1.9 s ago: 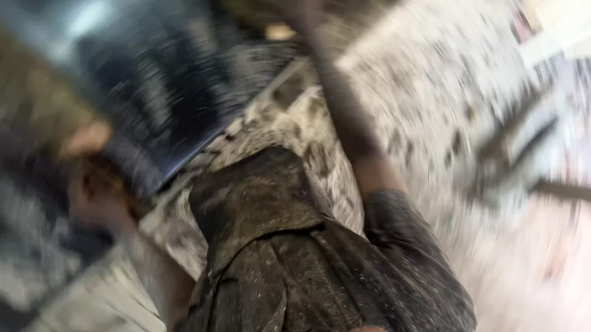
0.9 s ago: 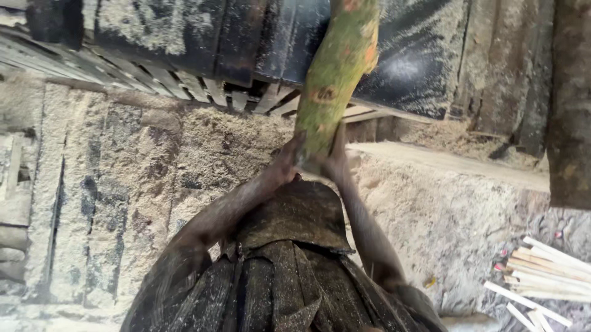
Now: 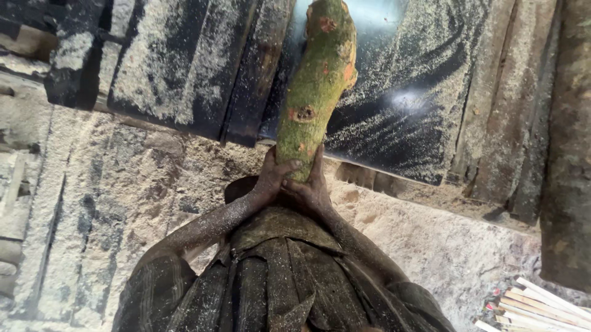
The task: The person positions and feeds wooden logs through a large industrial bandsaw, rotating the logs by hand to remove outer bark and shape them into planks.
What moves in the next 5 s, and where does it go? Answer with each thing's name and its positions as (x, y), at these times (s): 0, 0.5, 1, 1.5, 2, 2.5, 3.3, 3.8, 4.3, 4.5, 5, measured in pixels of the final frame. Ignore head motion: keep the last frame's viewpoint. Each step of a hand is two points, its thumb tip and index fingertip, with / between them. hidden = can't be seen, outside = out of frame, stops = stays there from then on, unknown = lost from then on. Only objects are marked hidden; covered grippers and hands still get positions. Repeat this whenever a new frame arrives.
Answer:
short green mossy log: (317, 88) (331, 53) (345, 14) (314, 18) (329, 10) (433, 10) outside (417, 88) (336, 136) (338, 126) (349, 95)
left hand: (297, 163)/(290, 145) (315, 119)/(310, 103) (330, 57)/(326, 54) (294, 89)/(293, 78) (298, 63)/(301, 58) (293, 47)/(287, 28) (249, 48)/(237, 34) (274, 93)/(263, 73) (317, 224)/(310, 183) (322, 213)/(313, 180) (332, 180)/(321, 153)
right hand: (288, 184)/(324, 147) (306, 136)/(343, 102) (326, 74)/(356, 53) (319, 68)/(331, 60) (334, 44)/(342, 36) (427, 32)/(422, 36) (481, 53)/(471, 48) (391, 114)/(422, 87) (316, 212)/(345, 175) (316, 203)/(343, 169) (326, 172)/(352, 141)

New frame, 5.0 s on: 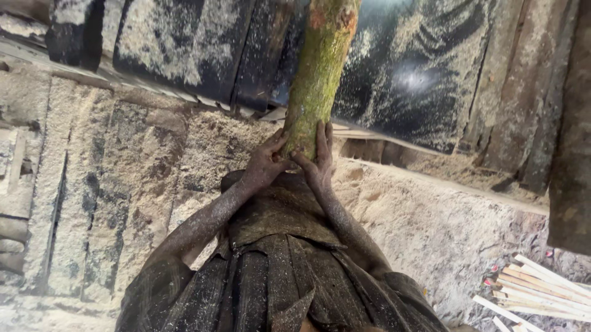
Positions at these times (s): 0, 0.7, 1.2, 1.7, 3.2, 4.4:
short green mossy log: (320, 72) (337, 50) (342, 16) outside hidden (313, 123)
left hand: (297, 163)/(289, 134) (301, 144)/(300, 119) (312, 100)/(309, 76) (319, 74)/(316, 53) (252, 36)/(227, 14) (287, 203)/(275, 176)
right hand: (292, 154)/(323, 123) (321, 124)/(340, 106) (334, 82)/(347, 66) (342, 58)/(353, 43) outside (284, 159)/(327, 130)

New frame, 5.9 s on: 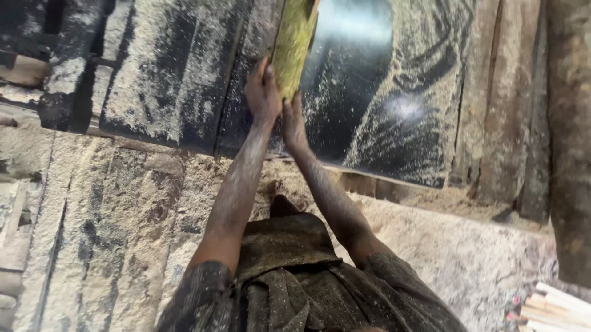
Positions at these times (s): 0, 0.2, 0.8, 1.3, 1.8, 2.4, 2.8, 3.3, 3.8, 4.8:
short green mossy log: (294, 41) (301, 18) hidden hidden hidden hidden hidden hidden hidden hidden
long grey-brown log: (572, 138) (572, 138) (572, 138) (572, 138) (572, 138) (572, 138) outside (533, 158) (500, 167) (382, 134)
left hand: (268, 69)/(265, 58) (273, 25)/(268, 14) (225, 167)/(223, 167) (241, 119)/(238, 108) (237, 177)/(209, 148) (402, 225)/(395, 200) (422, 226)/(413, 203) (460, 241)/(455, 209) (445, 274)/(466, 250) (372, 185)/(348, 168)
right hand: (290, 104)/(300, 89) (295, 69)/(303, 53) (294, 146)/(296, 131) (255, 149)/(270, 119) (262, 164)/(262, 141) (568, 267)/(532, 255) outside/(557, 232) (492, 264)/(480, 249) (463, 235)/(440, 215) (388, 186)/(371, 177)

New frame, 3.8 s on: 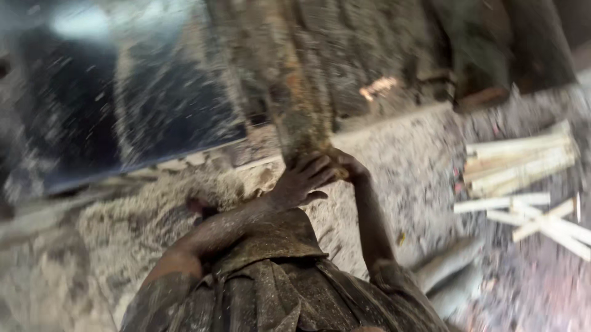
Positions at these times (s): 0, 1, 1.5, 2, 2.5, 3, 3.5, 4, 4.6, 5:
long grey-brown log: (291, 74) (194, 93) (181, 93) (164, 159) (120, 266) outside outside outside outside outside
left hand: (327, 201)/(332, 169) (218, 148)/(206, 141) (218, 146)/(188, 128) (183, 214)/(204, 203) outside/(170, 308) outside outside outside outside outside
right hand: (333, 156)/(317, 147) (256, 141)/(250, 139) (236, 136)/(240, 134) (208, 206)/(217, 195) (202, 317)/(214, 297) outside outside outside outside outside/(201, 330)

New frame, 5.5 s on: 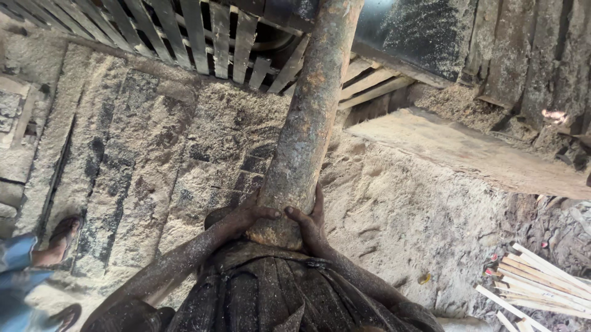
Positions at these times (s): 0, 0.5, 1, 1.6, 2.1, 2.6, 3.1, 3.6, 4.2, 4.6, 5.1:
long grey-brown log: (310, 120) (313, 107) (322, 84) (342, 60) (360, 35) (363, 6) outside outside outside outside outside
left hand: (279, 217)/(273, 186) (284, 200)/(273, 171) (292, 173)/(281, 146) (309, 152)/(300, 125) (322, 130)/(317, 106) (329, 103)/(313, 79) (353, 57)/(343, 39) outside outside outside outside
right hand: (286, 209)/(320, 184) (290, 194)/(324, 171) (301, 165)/(332, 144) (318, 143)/(348, 122) (332, 124)/(358, 105) (342, 89)/(365, 72) (367, 46)/(387, 32) outside outside outside outside

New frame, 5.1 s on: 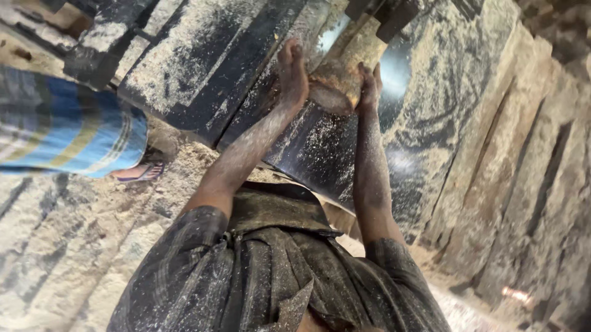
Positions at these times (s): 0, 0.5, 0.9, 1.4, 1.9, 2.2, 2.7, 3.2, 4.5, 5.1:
long grey-brown log: (349, 65) (372, 90) (419, 61) (419, 61) (419, 61) (333, 203) (294, 272) outside outside outside
left hand: (296, 48)/(292, 38) (309, 164)/(306, 135) (299, 207)/(288, 170) (261, 318)/(257, 295) (311, 301)/(311, 283) (319, 256)/(310, 257) outside outside outside outside
right hand: (364, 66)/(377, 58) (377, 107)/(397, 98) (417, 197)/(448, 204) (394, 311)/(383, 300) (380, 304)/(370, 278) (331, 256)/(330, 237) outside/(269, 318) outside outside outside

